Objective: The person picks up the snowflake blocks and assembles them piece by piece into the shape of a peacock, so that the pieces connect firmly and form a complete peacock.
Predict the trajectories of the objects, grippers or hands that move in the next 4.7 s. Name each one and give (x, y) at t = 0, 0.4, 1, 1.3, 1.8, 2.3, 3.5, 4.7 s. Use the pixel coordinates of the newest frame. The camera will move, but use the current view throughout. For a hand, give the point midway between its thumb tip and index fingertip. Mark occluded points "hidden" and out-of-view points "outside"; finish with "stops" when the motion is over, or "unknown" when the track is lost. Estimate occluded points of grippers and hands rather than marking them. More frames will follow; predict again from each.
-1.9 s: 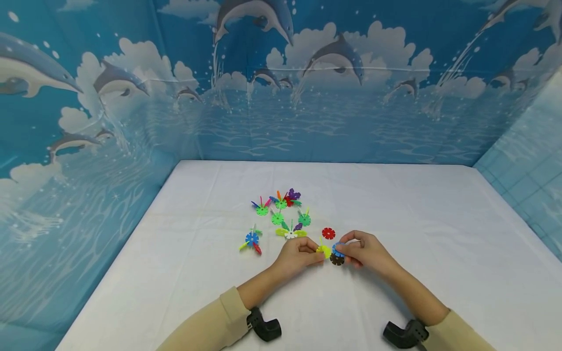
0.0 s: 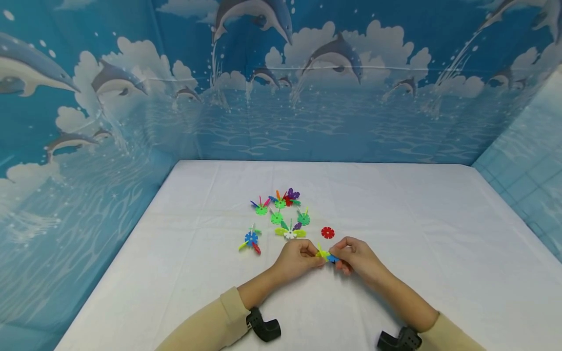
yellow snowflake block assembly: (323, 254) (324, 252) (320, 246) (319, 242) (319, 239) (319, 241) (312, 259) (318, 259)
blue snowflake block: (333, 258) (335, 250) (328, 238) (326, 234) (322, 230) (321, 231) (308, 245) (317, 249)
brown snowflake block: (336, 258) (336, 258) (335, 256) (334, 256) (329, 250) (327, 250) (323, 254) (315, 239)
left hand: (330, 261) (330, 257) (326, 249) (327, 247) (328, 243) (330, 246) (333, 253) (324, 239)
right hand: (340, 251) (344, 242) (343, 256) (343, 255) (337, 248) (336, 248) (337, 247) (337, 236)

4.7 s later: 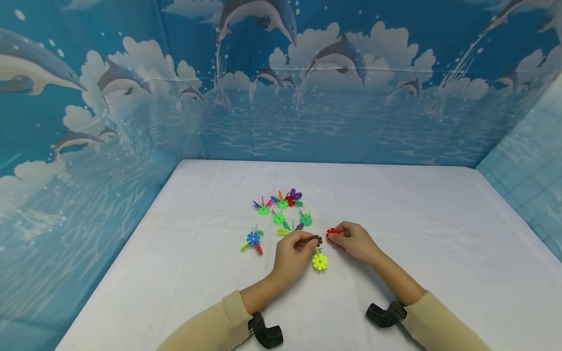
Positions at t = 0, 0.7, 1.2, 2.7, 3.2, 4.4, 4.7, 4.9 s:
blue snowflake block: (319, 250) hidden hidden (305, 257) stops
red snowflake block: (332, 233) (328, 244) (327, 250) (317, 242) stops
left hand: (326, 240) (326, 241) (327, 246) (310, 234) (297, 239) (302, 233) stops
right hand: (340, 237) (335, 247) (335, 251) (346, 241) (345, 241) (316, 219) (317, 218) (321, 214)

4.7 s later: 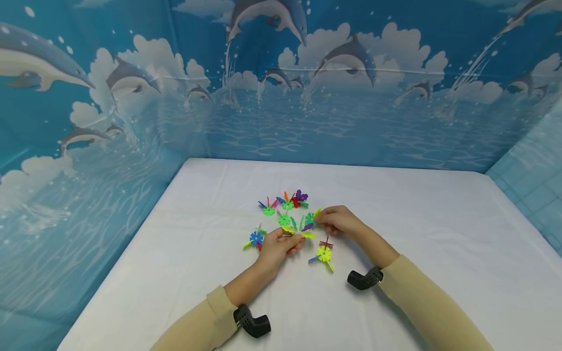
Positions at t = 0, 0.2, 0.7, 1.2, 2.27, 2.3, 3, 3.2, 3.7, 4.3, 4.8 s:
green snowflake cluster with yellow and white pieces: (310, 217) (316, 215) (322, 218) (321, 223) (321, 228) (321, 228) (319, 227) stops
right hand: (323, 221) (328, 217) (334, 223) (332, 230) (333, 237) (333, 237) (331, 237) (330, 232) (327, 212) (315, 203) (323, 200)

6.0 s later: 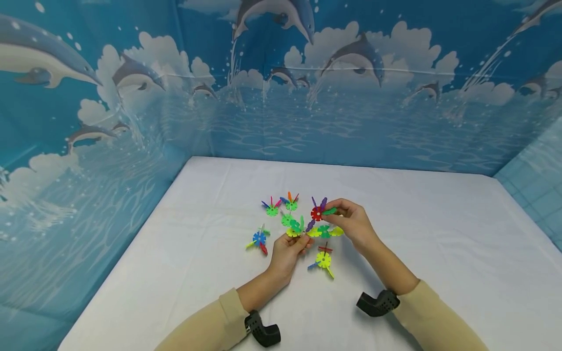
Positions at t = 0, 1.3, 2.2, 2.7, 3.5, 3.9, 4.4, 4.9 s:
green snowflake cluster with blue, orange and red pieces: (291, 204) (291, 204) (291, 204) (290, 204) (289, 205) (307, 196) (309, 195) (306, 211)
right hand: (332, 213) (331, 217) (313, 202) (305, 203) (307, 202) (325, 194) (331, 195) (328, 209)

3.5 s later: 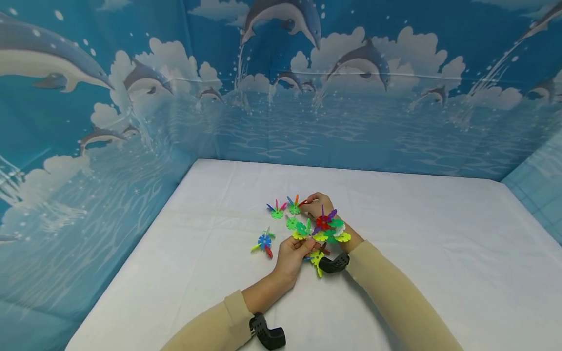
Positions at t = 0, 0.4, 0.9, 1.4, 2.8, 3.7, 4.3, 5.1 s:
white-centered snowflake fan with yellow, green and purple pieces: (310, 236) (310, 236) (311, 237) (312, 237) (313, 239) (310, 228) (326, 220) (338, 221)
green snowflake cluster with yellow and white pieces: (332, 236) (332, 237) (334, 238) (333, 239) (334, 241) (331, 227) (348, 219) (360, 224)
red snowflake cluster with purple pieces: (324, 221) (325, 222) (328, 224) (327, 225) (327, 229) (324, 212) (342, 204) (356, 210)
green snowflake cluster with blue, orange and red pieces: (294, 208) (312, 199) (315, 198) (312, 214) (312, 220) (307, 208) (324, 199) (342, 201)
left hand: (324, 239) (324, 238) (325, 240) (325, 240) (327, 242) (324, 232) (339, 225) (319, 214)
right hand: (311, 205) (330, 197) (336, 198) (333, 212) (325, 220) (353, 211) (337, 224) (345, 226)

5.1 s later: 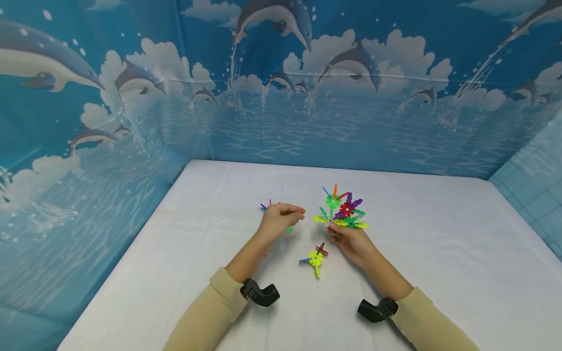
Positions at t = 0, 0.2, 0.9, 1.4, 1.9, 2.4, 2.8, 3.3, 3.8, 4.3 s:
green snowflake cluster with blue, orange and red pieces: (334, 200) (333, 200) (330, 203) (328, 205) (323, 207) (324, 207) (325, 208) (325, 209) (324, 209) (327, 206)
green snowflake cluster with pink and dark blue pieces: (267, 205) (267, 205) (273, 212) (287, 200) (306, 208) (307, 210) (308, 209) (308, 211) (311, 215) (315, 212)
left hand: (312, 213) (284, 202) (279, 212) (292, 202) (311, 211) (313, 213) (313, 213) (313, 215) (314, 221) (309, 214)

